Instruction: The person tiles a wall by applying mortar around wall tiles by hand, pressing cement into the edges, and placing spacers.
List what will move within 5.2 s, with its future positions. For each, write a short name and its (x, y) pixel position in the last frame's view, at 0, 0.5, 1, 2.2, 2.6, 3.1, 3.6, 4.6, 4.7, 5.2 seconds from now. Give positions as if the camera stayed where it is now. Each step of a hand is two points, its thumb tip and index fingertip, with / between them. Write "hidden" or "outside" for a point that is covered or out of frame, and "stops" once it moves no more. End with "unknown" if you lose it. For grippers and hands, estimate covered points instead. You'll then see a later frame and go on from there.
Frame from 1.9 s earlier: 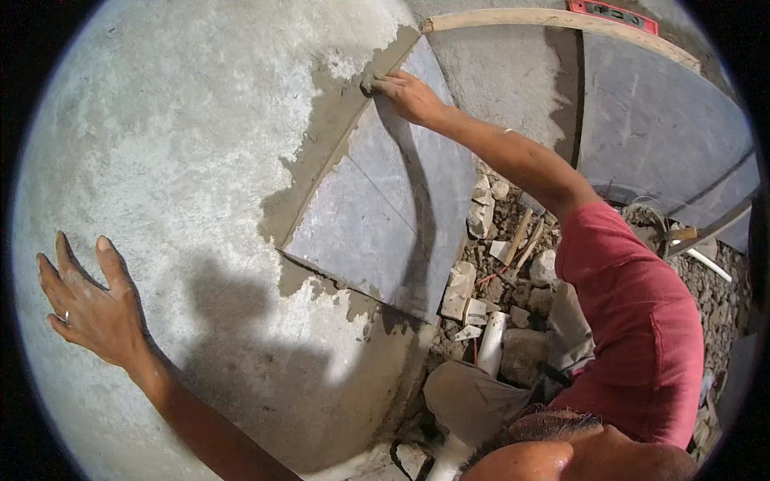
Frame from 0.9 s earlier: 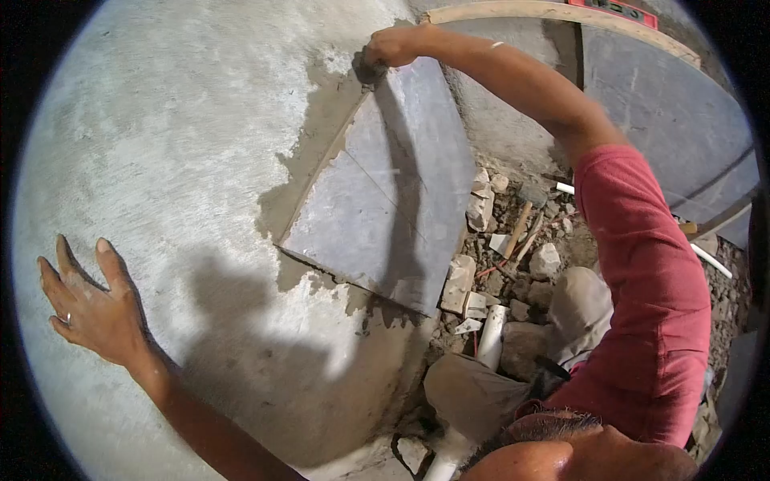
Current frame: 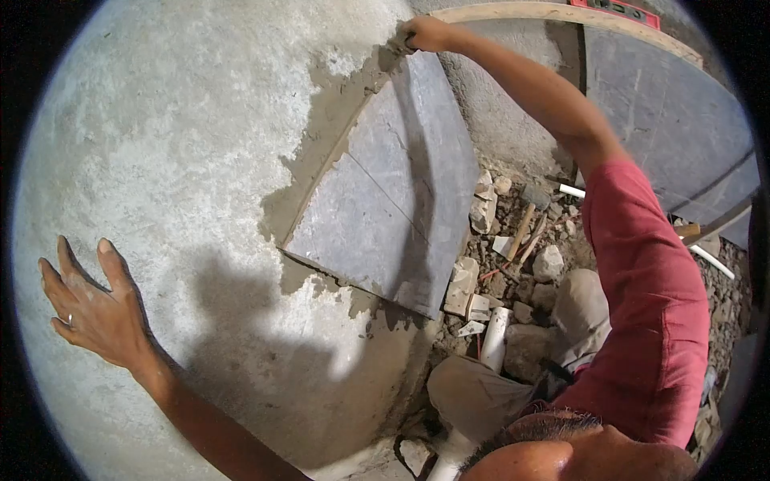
grey lump of wet mortar: (401, 42) (388, 54) (340, 115) (348, 111) (315, 156) (322, 173) (386, 111) (277, 239) (287, 218) (267, 239)
right hand: (411, 43)/(402, 41) (395, 48)/(397, 44) (348, 108)/(351, 104) (360, 113)/(348, 107) (330, 151)/(333, 146) (339, 161)/(327, 167) (397, 107)/(384, 105) (313, 242)/(294, 235) (324, 210)/(313, 204) (313, 250)/(285, 251)

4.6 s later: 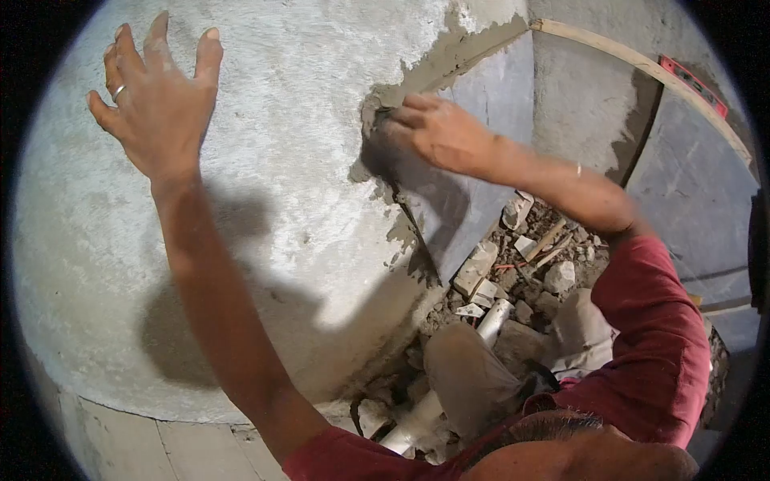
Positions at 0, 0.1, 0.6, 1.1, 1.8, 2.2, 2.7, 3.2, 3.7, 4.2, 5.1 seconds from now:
grey lump of wet mortar: (378, 120) (390, 110) (370, 115) (471, 68) (436, 235) (431, 246) (431, 250) (433, 244) (399, 216) (396, 198) (396, 194)
right hand: (412, 136)/(395, 124) (428, 116)/(418, 109) (410, 142)/(381, 133) (487, 77)/(476, 66) (445, 234)/(435, 226) (443, 250)/(437, 241) (447, 254)/(446, 246) (453, 256)/(451, 242) (539, 238)/(535, 230) (589, 267)/(586, 263) (596, 270)/(593, 268)

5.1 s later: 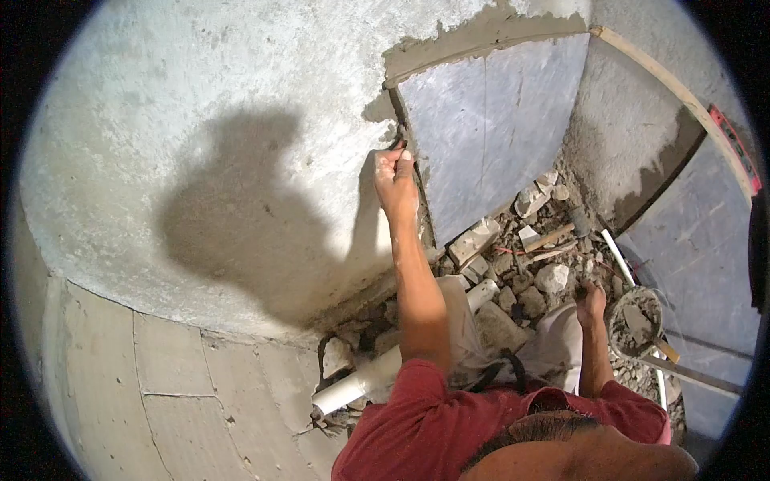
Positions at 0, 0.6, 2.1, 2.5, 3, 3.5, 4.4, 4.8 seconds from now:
grey lump of wet mortar: (404, 141) (397, 144) (396, 115) (376, 125) (392, 103) (381, 133) (396, 147) (397, 128)
left hand: (406, 155)/(404, 157) (388, 154)/(389, 158) (391, 126)/(390, 130) (373, 142)/(370, 147) (389, 114)/(383, 116) (379, 146)/(377, 151) (393, 163)/(390, 167) (392, 138)/(386, 138)
right hand: (586, 280)/(585, 277) (567, 266)/(564, 264) (594, 285)/(595, 283) (576, 254)/(574, 250) (599, 278)/(600, 271) (575, 258)/(572, 247) (588, 272)/(586, 266) (600, 279)/(597, 275)

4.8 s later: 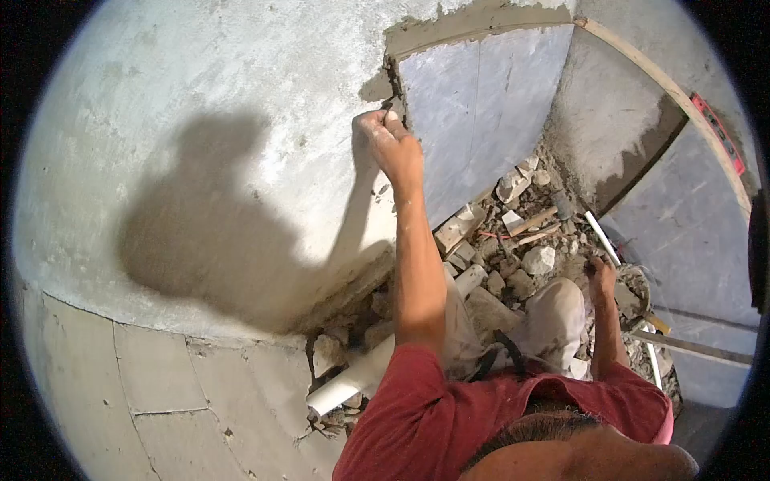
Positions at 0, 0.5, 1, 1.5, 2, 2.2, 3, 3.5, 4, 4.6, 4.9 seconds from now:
grey lump of wet mortar: (396, 107) (403, 125) (389, 133) (407, 150) (373, 113) (392, 119) (395, 109) (399, 96) (503, 151) (641, 298) hidden
left hand: (391, 117)/(384, 118) (405, 136)/(400, 139) (387, 149)/(382, 149) (408, 156)/(408, 162) (377, 128)/(373, 134) (395, 136)/(393, 139) (384, 119)/(383, 124) (396, 107)/(392, 107) (500, 169)/(493, 164) (634, 303)/(638, 299) (614, 328)/(616, 324)
right hand: (592, 256)/(589, 252) (581, 250)/(579, 247) (578, 242)/(576, 237) (582, 257)/(582, 252) (584, 264)/(582, 260) (583, 264)/(583, 259) (584, 258)/(583, 254) (590, 270)/(588, 266) (587, 264)/(582, 255) (639, 306)/(636, 302) (623, 328)/(621, 327)

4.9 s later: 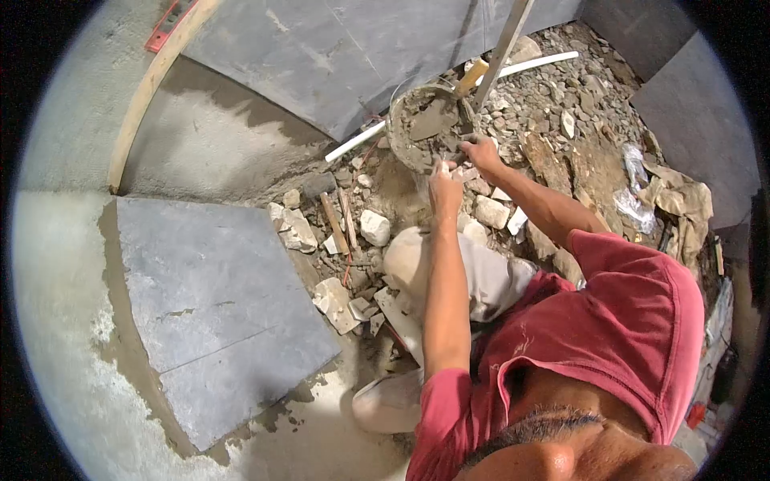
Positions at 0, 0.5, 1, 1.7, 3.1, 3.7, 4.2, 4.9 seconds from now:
left hand: (459, 174)/(454, 168) (465, 184)/(461, 175) (475, 176)/(458, 156) (353, 187)/(346, 180) (311, 305)/(305, 296) (291, 321)/(285, 312) (308, 305)/(301, 298) (315, 298)/(307, 292)
right hand: (464, 145)/(463, 144) (464, 145)/(463, 138) (460, 151)/(457, 142) (467, 163)/(466, 159) (483, 141)/(489, 142) (524, 179)/(527, 176) (518, 149)/(517, 141) (585, 213)/(587, 200)

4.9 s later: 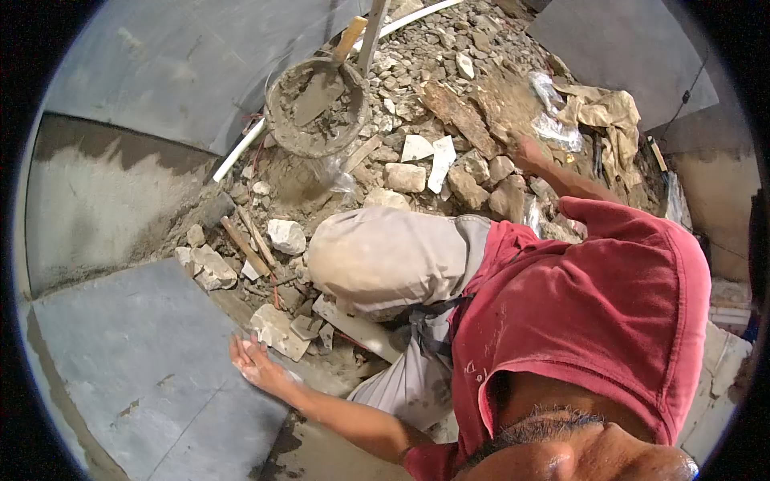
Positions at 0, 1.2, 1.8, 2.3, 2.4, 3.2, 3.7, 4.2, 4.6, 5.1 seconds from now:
crumpled beige cloth rag: (605, 123) (605, 123) (605, 123) (605, 123) (605, 123) (674, 55) hidden hidden hidden hidden
left hand: (245, 343)/(235, 338) (350, 357)/(348, 350) (291, 463)/(288, 449) (351, 455)/(337, 445) (381, 400)/(347, 393) outside unknown
right hand: (509, 148)/(507, 134) (603, 185)/(590, 171) (707, 306)/(704, 294) (677, 156)/(669, 138) (662, 123)/(653, 106) unknown

